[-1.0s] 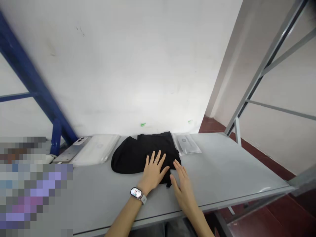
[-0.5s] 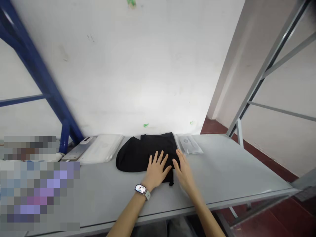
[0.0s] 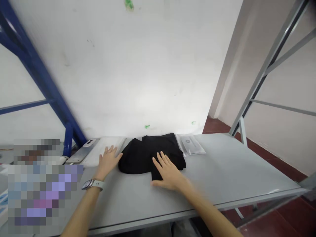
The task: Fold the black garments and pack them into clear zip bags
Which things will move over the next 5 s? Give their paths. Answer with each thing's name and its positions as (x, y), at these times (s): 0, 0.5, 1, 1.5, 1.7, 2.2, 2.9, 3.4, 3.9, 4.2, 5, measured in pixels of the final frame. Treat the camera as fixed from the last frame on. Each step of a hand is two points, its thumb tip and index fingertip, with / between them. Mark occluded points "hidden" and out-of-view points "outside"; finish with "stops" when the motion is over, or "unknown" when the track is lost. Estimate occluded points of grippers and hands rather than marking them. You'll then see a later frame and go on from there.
clear zip bag with logo: (105, 150) (106, 149) (103, 153) (104, 151) (105, 151) (108, 153) (135, 162) (135, 163) (135, 165) (136, 163) (141, 163)
left hand: (121, 152)/(118, 148) (111, 153)/(111, 156) (112, 157)/(113, 160) (112, 153)/(111, 156) (113, 154)/(112, 156) (120, 156)/(121, 157) (146, 167)/(148, 171) (147, 167)/(148, 170) (147, 166)/(150, 167) (148, 166)/(154, 159) (151, 168)/(155, 158)
right hand: (151, 184)/(154, 157) (150, 189)/(154, 159) (151, 190)/(154, 160) (151, 189)/(153, 160) (152, 189)/(152, 161) (152, 185)/(153, 161) (155, 172)/(154, 158) (153, 187)/(149, 166) (149, 177)/(145, 166) (148, 168)/(146, 156) (152, 172)/(150, 161)

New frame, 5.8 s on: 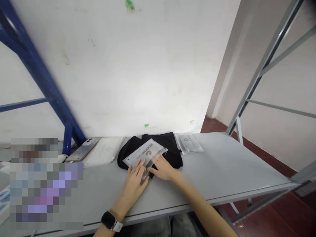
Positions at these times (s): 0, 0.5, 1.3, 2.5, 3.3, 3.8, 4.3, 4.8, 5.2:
black garment: (150, 164) (147, 158) (144, 156) (157, 169) (156, 170) (160, 181) (170, 195) hidden hidden
clear zip bag with logo: (146, 157) (145, 156) (143, 156) (157, 170) (156, 171) (159, 184) (168, 197) (196, 140) (189, 142)
left hand: (147, 175)/(147, 171) (146, 178)/(149, 175) (141, 175)/(146, 178) (149, 172)/(156, 160) (153, 169)/(152, 158) (142, 165)/(142, 155) stops
right hand: (148, 170)/(147, 155) (149, 166)/(145, 156) (148, 177)/(149, 179) (165, 172)/(163, 161) (157, 169)/(160, 157) (160, 193)/(163, 171) (185, 209)/(169, 201) (205, 149)/(196, 138) (192, 148)/(184, 141)

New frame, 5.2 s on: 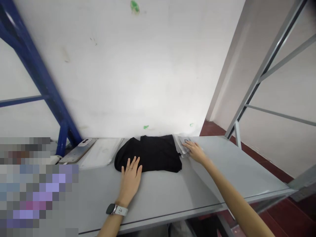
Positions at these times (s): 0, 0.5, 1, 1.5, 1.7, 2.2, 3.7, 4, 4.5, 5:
black garment: (148, 154) (148, 154) (148, 154) (149, 154) (148, 155) (152, 162) (150, 156) (153, 156) stops
left hand: (140, 166)/(140, 158) (142, 168)/(142, 161) (134, 174)/(140, 167) (117, 167)/(123, 165) (118, 163)/(121, 162) (113, 168)/(114, 167) (122, 156)/(128, 158) (148, 146)/(153, 150) (177, 155)/(183, 153) (177, 163)/(180, 154)
right hand: (191, 152)/(183, 145) (181, 142)/(181, 137) (176, 149)/(174, 141) (177, 164)/(174, 165) (181, 158)/(176, 158) (188, 160)/(185, 162) (144, 168)/(152, 154) (163, 163)/(168, 150) (185, 161)/(189, 151) (184, 162)/(185, 153)

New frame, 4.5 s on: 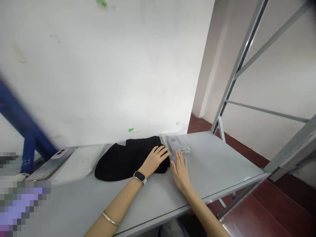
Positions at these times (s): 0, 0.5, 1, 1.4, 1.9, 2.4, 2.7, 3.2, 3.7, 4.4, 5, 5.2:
black garment: (138, 159) (137, 160) (144, 159) (141, 158) (145, 158) (154, 159) (155, 158) (154, 159) stops
clear zip bag with logo: (78, 164) (78, 164) (78, 164) (78, 164) (78, 164) (78, 164) (78, 164) (78, 164) (78, 164) (79, 163) (124, 161) (127, 161)
left hand: (163, 156)/(169, 153) (164, 164)/(167, 155) (138, 159)/(135, 158) (131, 157)/(129, 151) (140, 153)/(139, 146) (154, 152)/(156, 151) (156, 157)/(156, 150) unknown
right hand: (171, 162)/(175, 151) (170, 163)/(171, 153) (169, 164)/(168, 156) (151, 161)/(151, 149) (155, 154)/(154, 148) (164, 150)/(163, 145) (164, 149)/(163, 145) (162, 150)/(160, 146) (147, 157)/(147, 145) (138, 177)/(141, 156) (149, 154)/(147, 148) (143, 162)/(143, 151)

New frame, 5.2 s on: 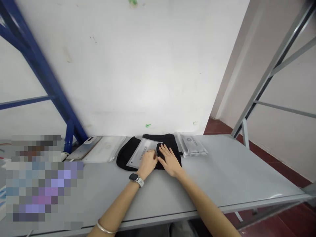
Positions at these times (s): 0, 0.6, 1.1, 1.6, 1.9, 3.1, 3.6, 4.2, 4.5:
black garment: (167, 157) (165, 158) (163, 158) (162, 158) (160, 157) (156, 157) (154, 156) (151, 156) (150, 156)
left hand: (155, 156)/(156, 158) (148, 151)/(150, 152) (150, 151)/(152, 153) (154, 151)/(155, 153) (154, 151)/(156, 154) (160, 152)/(166, 151) (161, 153)/(168, 149) (161, 159)/(164, 156) (151, 173)/(157, 171)

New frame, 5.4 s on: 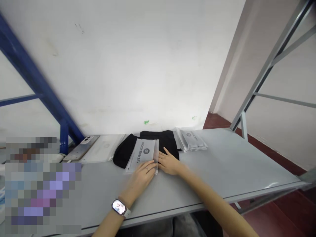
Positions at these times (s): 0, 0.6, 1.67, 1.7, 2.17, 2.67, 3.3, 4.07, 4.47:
black garment: (145, 155) (145, 156) (152, 168) (152, 168) (152, 170) (152, 169) (145, 176) (143, 185) hidden
clear zip bag with logo: (143, 156) (144, 157) (153, 172) (152, 172) (153, 172) (152, 171) (144, 179) (143, 189) (174, 155)
left hand: (154, 171)/(158, 172) (157, 173)/(155, 179) (161, 163)/(162, 151) (161, 163)/(162, 152) (162, 167)/(165, 157) (154, 157)/(159, 150) (147, 155)/(148, 149) (153, 173)/(160, 152) (139, 147)/(142, 144)
right hand: (157, 164)/(151, 159) (159, 171)/(161, 175) (152, 200)/(140, 201) (152, 200)/(140, 201) unknown

